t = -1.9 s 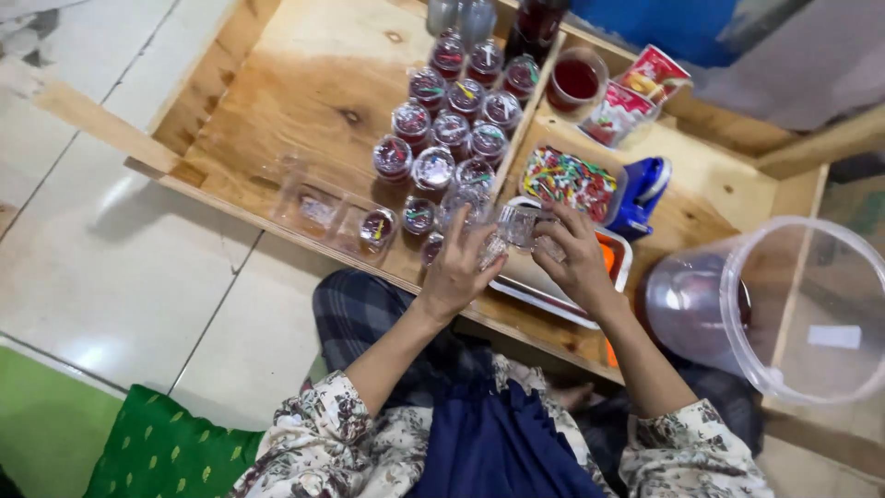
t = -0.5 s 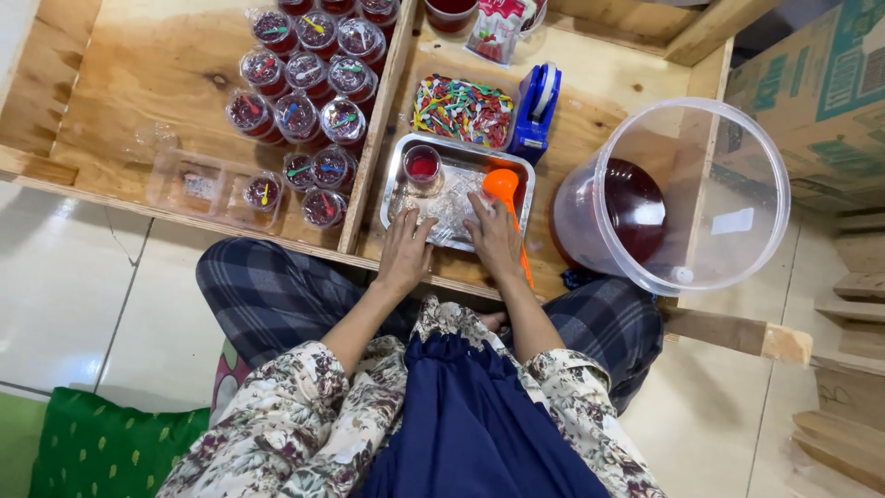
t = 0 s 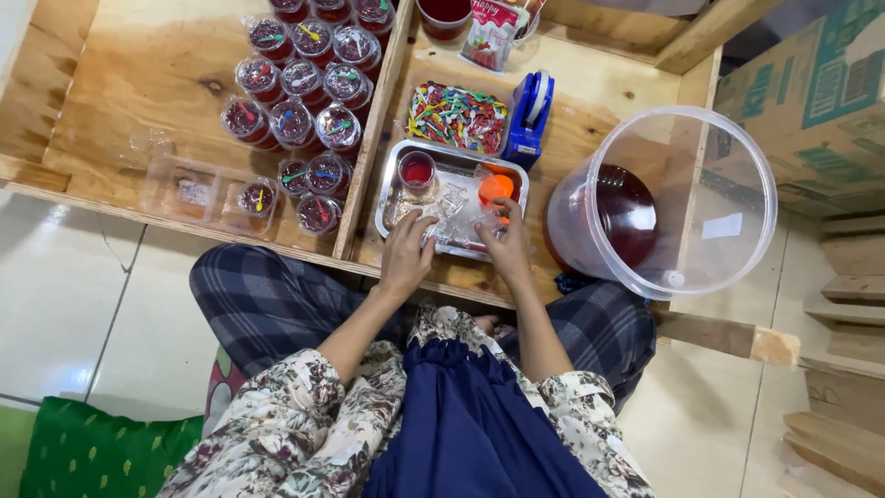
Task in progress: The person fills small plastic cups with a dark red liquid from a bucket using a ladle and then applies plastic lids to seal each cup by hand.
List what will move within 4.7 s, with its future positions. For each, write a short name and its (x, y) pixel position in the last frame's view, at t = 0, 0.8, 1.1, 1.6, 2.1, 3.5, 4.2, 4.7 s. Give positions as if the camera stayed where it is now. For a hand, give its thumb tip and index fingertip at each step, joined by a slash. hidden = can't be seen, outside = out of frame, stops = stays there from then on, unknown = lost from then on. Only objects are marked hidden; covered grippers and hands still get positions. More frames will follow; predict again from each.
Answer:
orange plastic ladle: (502, 205) (508, 219) (517, 212) (701, 197) (609, 218) (631, 207) (646, 180) (609, 244)
left hand: (434, 239)/(437, 219) (503, 249)/(481, 202) (508, 252)/(483, 191) (496, 241)/(469, 189) (493, 238)/(471, 193) (493, 241)/(473, 203) stops
right hand: (477, 228)/(497, 202) (514, 265)/(524, 231) (528, 256)/(533, 236) (700, 257)/(719, 226) (627, 227)/(627, 221) (651, 221)/(652, 222) (676, 193)/(670, 198) (631, 242)/(628, 243)

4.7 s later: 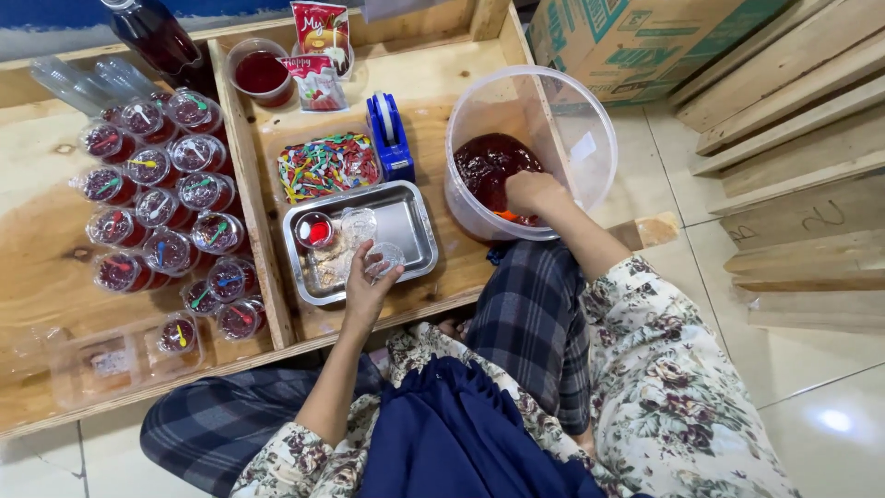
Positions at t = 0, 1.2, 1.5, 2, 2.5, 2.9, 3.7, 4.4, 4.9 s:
orange plastic ladle: (507, 214) (481, 170) (511, 165) (498, 206) (513, 166) (510, 217) (527, 155) (521, 156) (516, 143)
small clear plastic cup with hinged lid: (384, 260) (389, 266) (382, 268) (386, 268) (384, 270) (392, 269) (391, 274) stops
left hand: (404, 269)/(369, 241) (407, 276)/(374, 247) (400, 277)/(366, 247) (404, 276)/(370, 247) (402, 279)/(367, 249) (409, 278)/(375, 248) (411, 282)/(376, 252) (410, 285)/(376, 255) (412, 290)/(381, 257)
right hand: (522, 205)/(521, 206) (505, 170)/(504, 175) (532, 164)/(539, 167) (509, 195)/(511, 198) (536, 160)/(538, 168) (526, 201)/(527, 203) (533, 143)/(530, 126) (515, 133)/(516, 129) (559, 114)/(561, 108)

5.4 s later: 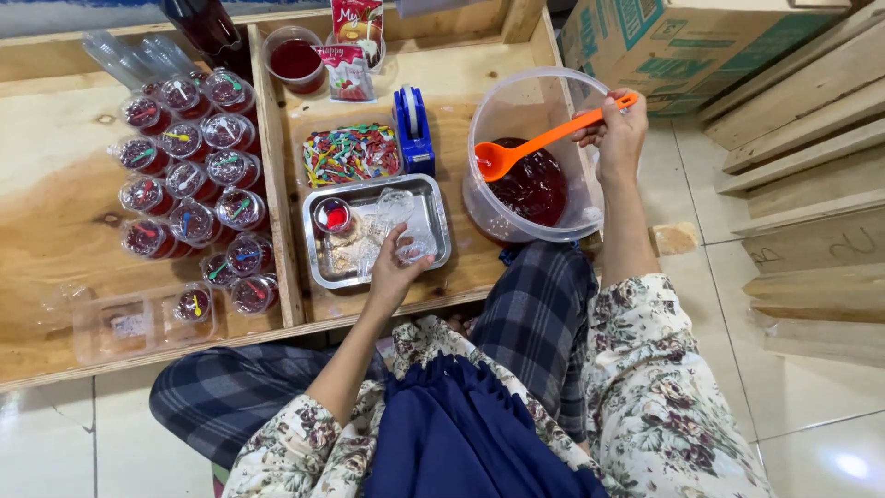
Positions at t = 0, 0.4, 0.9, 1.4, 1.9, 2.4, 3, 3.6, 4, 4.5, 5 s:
orange plastic ladle: (548, 137) (585, 131) (522, 166) (553, 169) (523, 161) (534, 165) (587, 147) (540, 160) (506, 176) (451, 198) (421, 204)
small clear plastic cup with hinged lid: (412, 248) (446, 199) (448, 194) (444, 190) (438, 204) (441, 204) (455, 194) (446, 186) (427, 186) (395, 189) (361, 200)
left hand: (434, 261)/(404, 225) (471, 219)/(442, 170) (475, 209)/(439, 162) (472, 207)/(436, 161) (462, 218)/(428, 174) (465, 221)/(432, 176) (479, 211)/(446, 163) (476, 203)/(439, 156) (455, 202)/(417, 158) (427, 202)/(387, 164) (388, 213)/(348, 176)
right hand: (614, 101)/(615, 96) (672, 89)/(676, 82) (577, 164)/(584, 157) (617, 184)/(629, 172) (534, 154)/(529, 149) (574, 142)/(565, 143) (680, 124)/(670, 121) (617, 151)/(607, 144) (564, 194)/(553, 188) (494, 259)/(482, 249) (432, 240)/(424, 233)

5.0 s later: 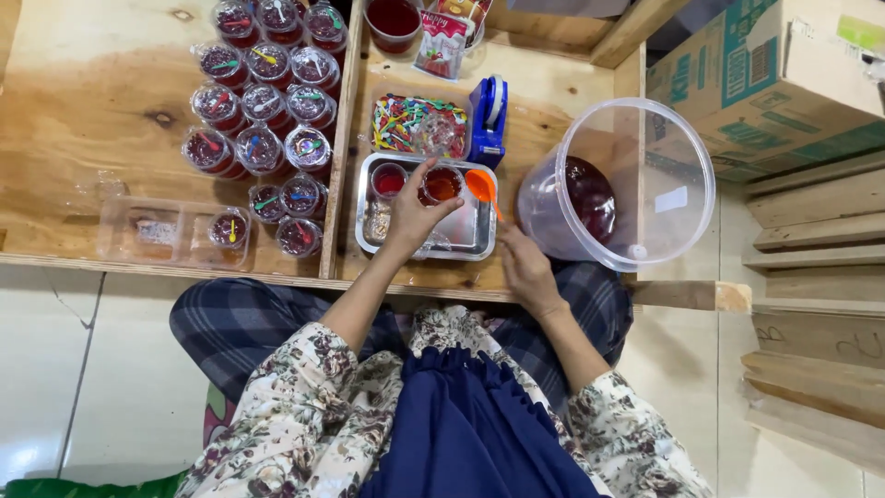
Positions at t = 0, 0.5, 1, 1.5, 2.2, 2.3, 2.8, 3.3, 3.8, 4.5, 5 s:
orange plastic ladle: (494, 205) (469, 234) stops
small clear plastic cup with hinged lid: (441, 184) (457, 193) (505, 212) (526, 205) (613, 190) (617, 191) (560, 179) (476, 208) (455, 225) (444, 221) (446, 233)
left hand: (464, 204)/(434, 158) (478, 218)/(453, 166) (514, 236)/(495, 183) (541, 237)/(518, 168) (610, 185)/(606, 171) (612, 186)/(609, 169) (558, 179)/(547, 156) (478, 205)/(468, 189) (452, 226)/(442, 207) (438, 226)/(435, 205) (446, 231)/(436, 216)
right hand: (502, 243)/(497, 235) (475, 277)/(483, 261) (548, 169)/(534, 158) (538, 201)/(548, 179) (630, 190)/(634, 177) (634, 190)/(638, 177) (571, 176)/(575, 159) (483, 201)/(487, 192) (455, 220)/(459, 209) (448, 214)/(449, 209) (443, 217)/(451, 214)

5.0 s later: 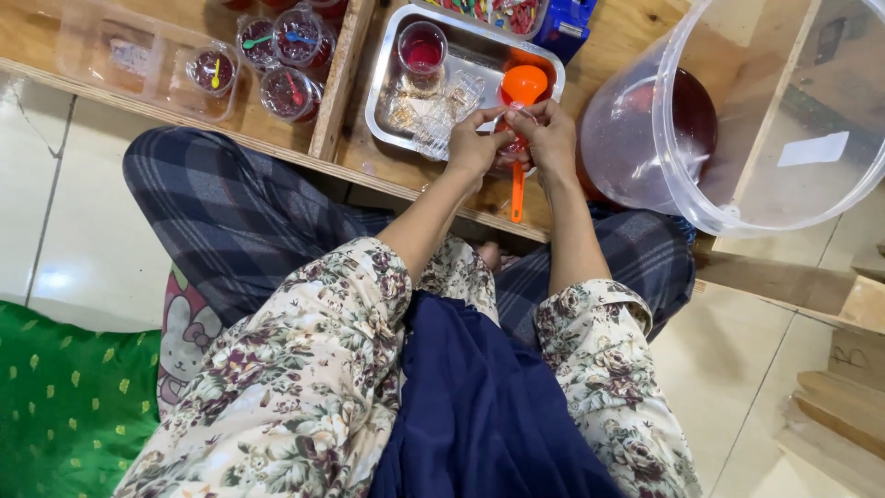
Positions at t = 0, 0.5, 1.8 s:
small clear plastic cup with hinged lid: (510, 136) (515, 137) (518, 117)
left hand: (513, 132)/(504, 109) (514, 133)/(511, 111) (509, 116)/(501, 92)

